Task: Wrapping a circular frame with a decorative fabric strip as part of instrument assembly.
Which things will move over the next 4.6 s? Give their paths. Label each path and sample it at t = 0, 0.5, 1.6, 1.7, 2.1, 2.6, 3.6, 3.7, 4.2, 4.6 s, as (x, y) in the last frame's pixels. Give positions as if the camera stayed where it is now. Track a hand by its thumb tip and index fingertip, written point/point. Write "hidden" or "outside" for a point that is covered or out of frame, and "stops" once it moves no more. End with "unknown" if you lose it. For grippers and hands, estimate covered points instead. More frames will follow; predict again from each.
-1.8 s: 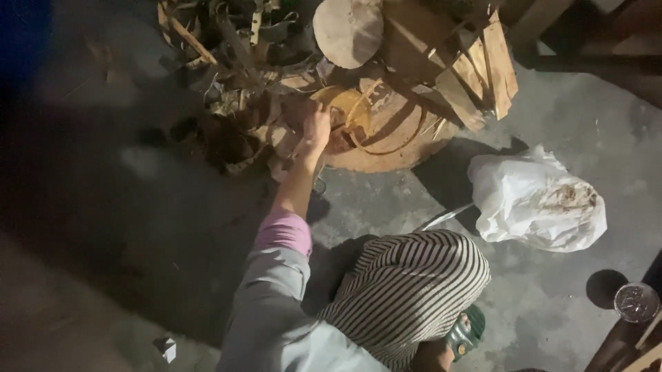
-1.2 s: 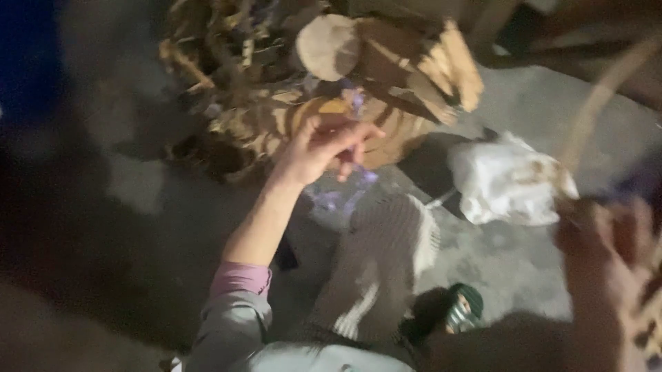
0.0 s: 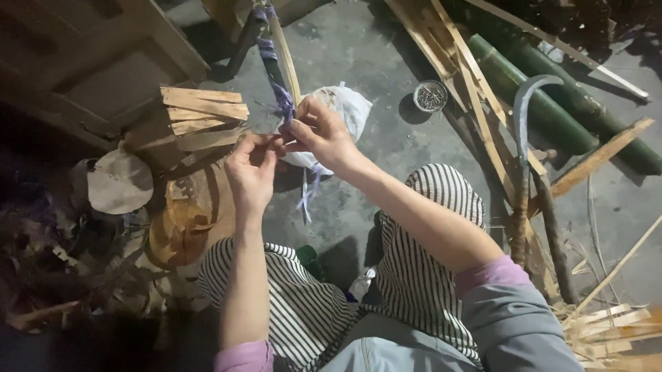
bamboo hoop with purple wrapping: (277, 66) (274, 82) (283, 95) (289, 94) (293, 88) (360, 51) (302, 86) (303, 83) (261, 90) (252, 101)
thin purple fabric strip: (308, 170) (306, 158) (278, 141) (278, 147) (256, 162) (392, 116) (319, 145) (319, 148) (296, 152) (288, 153)
left hand: (276, 146)/(279, 143) (289, 152)/(287, 144) (245, 142)/(249, 142) (240, 143)/(244, 150) (170, 155)/(172, 164) (83, 271)/(82, 272) (323, 150)/(319, 140) (314, 153)/(312, 149) (304, 153)/(292, 138) (299, 150)/(291, 144)
right hand: (291, 121)/(293, 118) (300, 134)/(303, 128) (316, 126)/(314, 127) (317, 125)/(315, 126) (333, 118)/(332, 119) (397, 82)/(398, 82) (330, 123)/(331, 125) (329, 123)/(330, 125) (305, 144)/(309, 142) (300, 155)/(302, 149)

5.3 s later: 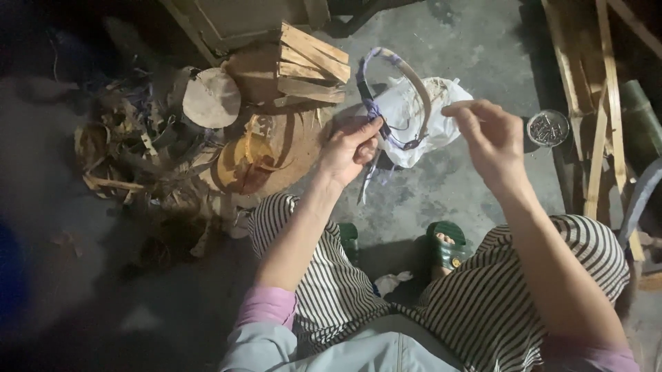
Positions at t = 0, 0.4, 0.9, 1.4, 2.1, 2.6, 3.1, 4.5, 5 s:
bamboo hoop with purple wrapping: (394, 99) (401, 104) (395, 116) (390, 117) (383, 102) (390, 113) (414, 109) (401, 98) (396, 98)
left hand: (382, 114)/(371, 131) (383, 119)/(377, 135) (385, 119)/(383, 136) (390, 119)/(388, 137) (402, 129)/(402, 137) (384, 120)/(383, 137) (383, 119)/(387, 126) (388, 122)/(395, 134) (399, 126)/(403, 140)
right hand: (460, 107)/(449, 109) (407, 153)/(405, 130) (404, 151)/(405, 144) (404, 146)/(402, 148) (401, 138)/(400, 152) (407, 145)/(398, 149) (403, 151)/(397, 156) (395, 146)/(392, 145) (402, 137)/(400, 157)

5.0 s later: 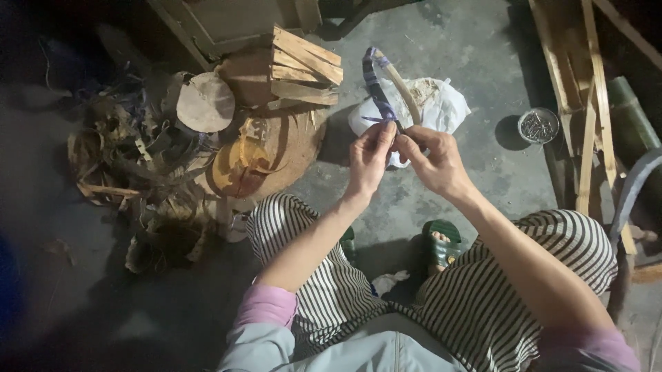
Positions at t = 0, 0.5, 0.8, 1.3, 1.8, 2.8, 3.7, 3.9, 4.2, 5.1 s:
bamboo hoop with purple wrapping: (391, 97) (428, 77) (390, 98) (394, 86) (395, 82) (364, 94) (363, 70) (369, 65) (371, 88) (347, 118)
thin purple fabric strip: (393, 145) (410, 135) (391, 141) (401, 156) (399, 144) (402, 143) (401, 133) (402, 131) (400, 136) (390, 145)
left hand: (394, 125)/(399, 139) (385, 138)/(395, 116) (381, 129)/(389, 117) (399, 138)/(400, 133) (407, 144)/(397, 131) (398, 131)/(387, 127) (399, 126)/(388, 118) (390, 131)/(387, 126) (391, 154)/(398, 150) (391, 136)/(389, 134)
right hand: (397, 137)/(397, 156) (442, 125)/(434, 154) (410, 158)/(409, 171) (408, 146)/(407, 164) (406, 145)/(405, 162) (398, 139)/(402, 133) (399, 132)/(404, 126) (406, 128)/(409, 122) (405, 134)/(406, 125) (399, 156)/(397, 145)

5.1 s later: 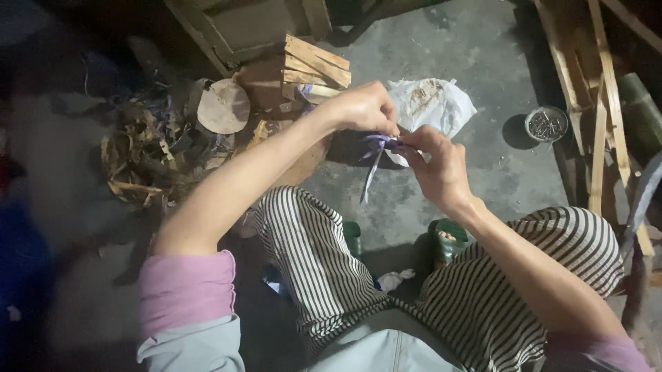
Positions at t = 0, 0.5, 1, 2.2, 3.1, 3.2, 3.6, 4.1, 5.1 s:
bamboo hoop with purple wrapping: (350, 116) (342, 112) (362, 87) (343, 106) (336, 118) (343, 112) (349, 129) (368, 180) (375, 160)
thin purple fabric strip: (393, 143) (392, 139) (405, 131) (395, 137) (397, 133) (402, 131) (403, 126) (393, 149) (399, 152)
left hand: (394, 134)/(393, 132) (387, 129)/(387, 125) (413, 73)/(420, 65) (395, 130)/(389, 148) (392, 135)/(388, 152) (395, 140)/(392, 150) (393, 143)/(394, 143) (388, 154)/(388, 157) (395, 125)/(391, 123)
right hand: (401, 153)/(399, 141) (392, 144)/(391, 135) (417, 132)/(412, 123) (394, 124)/(392, 125) (400, 118)/(399, 123) (404, 117)/(403, 122) (406, 122)/(407, 127) (394, 159)/(392, 159) (409, 150)/(406, 149)

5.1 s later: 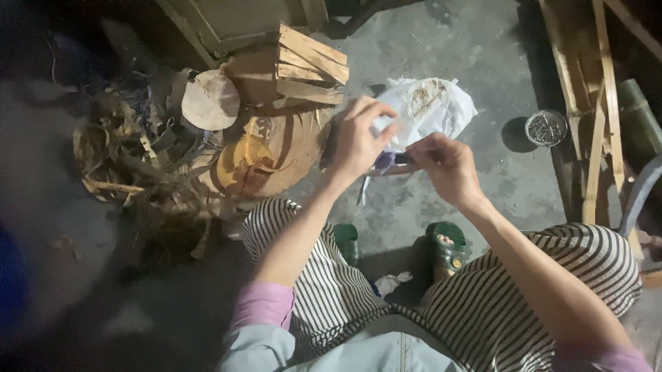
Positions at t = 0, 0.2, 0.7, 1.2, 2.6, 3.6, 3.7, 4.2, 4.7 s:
bamboo hoop with purple wrapping: (378, 163) (368, 141) (367, 132) (361, 162) (376, 173) (355, 133) (358, 131) (362, 95) (369, 80)
thin purple fabric strip: (403, 155) (420, 141) (421, 142) (408, 150) (396, 139) (412, 146) (412, 144) (405, 144) (407, 142)
left hand: (400, 127)/(396, 125) (404, 159)/(406, 154) (413, 166)/(421, 158) (402, 148)/(404, 145) (395, 132)/(394, 129) (417, 152)/(408, 152) (415, 147)/(404, 154) (400, 151)/(392, 152) (403, 150)/(395, 155)
right hand: (414, 154)/(410, 153) (429, 135)/(426, 140) (424, 130)/(423, 134) (402, 146)/(402, 144) (405, 146)/(402, 147) (422, 129)/(423, 137) (419, 128)/(419, 137) (411, 131)/(412, 136) (418, 126)/(417, 134)

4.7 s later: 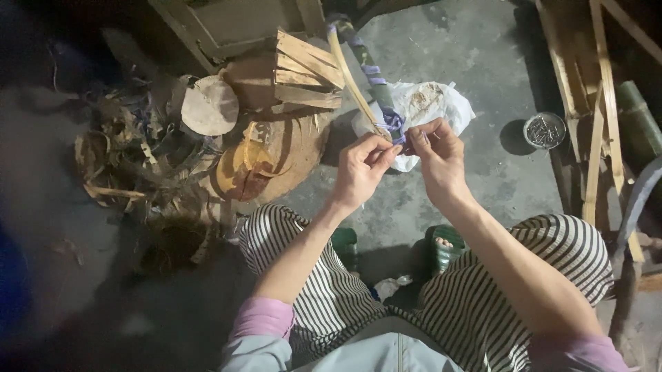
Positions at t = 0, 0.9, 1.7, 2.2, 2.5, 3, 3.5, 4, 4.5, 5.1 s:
bamboo hoop with purple wrapping: (364, 83) (413, 119) (399, 163) (402, 163) (391, 190) (388, 200) (386, 209) (390, 224) (384, 211) (384, 197)
thin purple fabric strip: (403, 143) (394, 156) (394, 155) (393, 154) (393, 167) (379, 128) (396, 147) (404, 160) (397, 161) (394, 161)
left hand: (399, 151)/(392, 156) (391, 161)/(389, 157) (398, 165)/(397, 161) (400, 165)/(400, 167) (386, 173)/(387, 170) (401, 163)/(401, 162) (404, 155)/(399, 159) (401, 155)/(398, 153) stops
right hand: (414, 127)/(413, 134) (403, 150)/(394, 148) (398, 152)/(396, 151) (401, 151)/(400, 150) (398, 152)/(396, 155) (401, 154)/(399, 156) (409, 150)/(405, 151) (417, 152)/(409, 157) (404, 165)/(394, 163) (403, 165)/(394, 164)

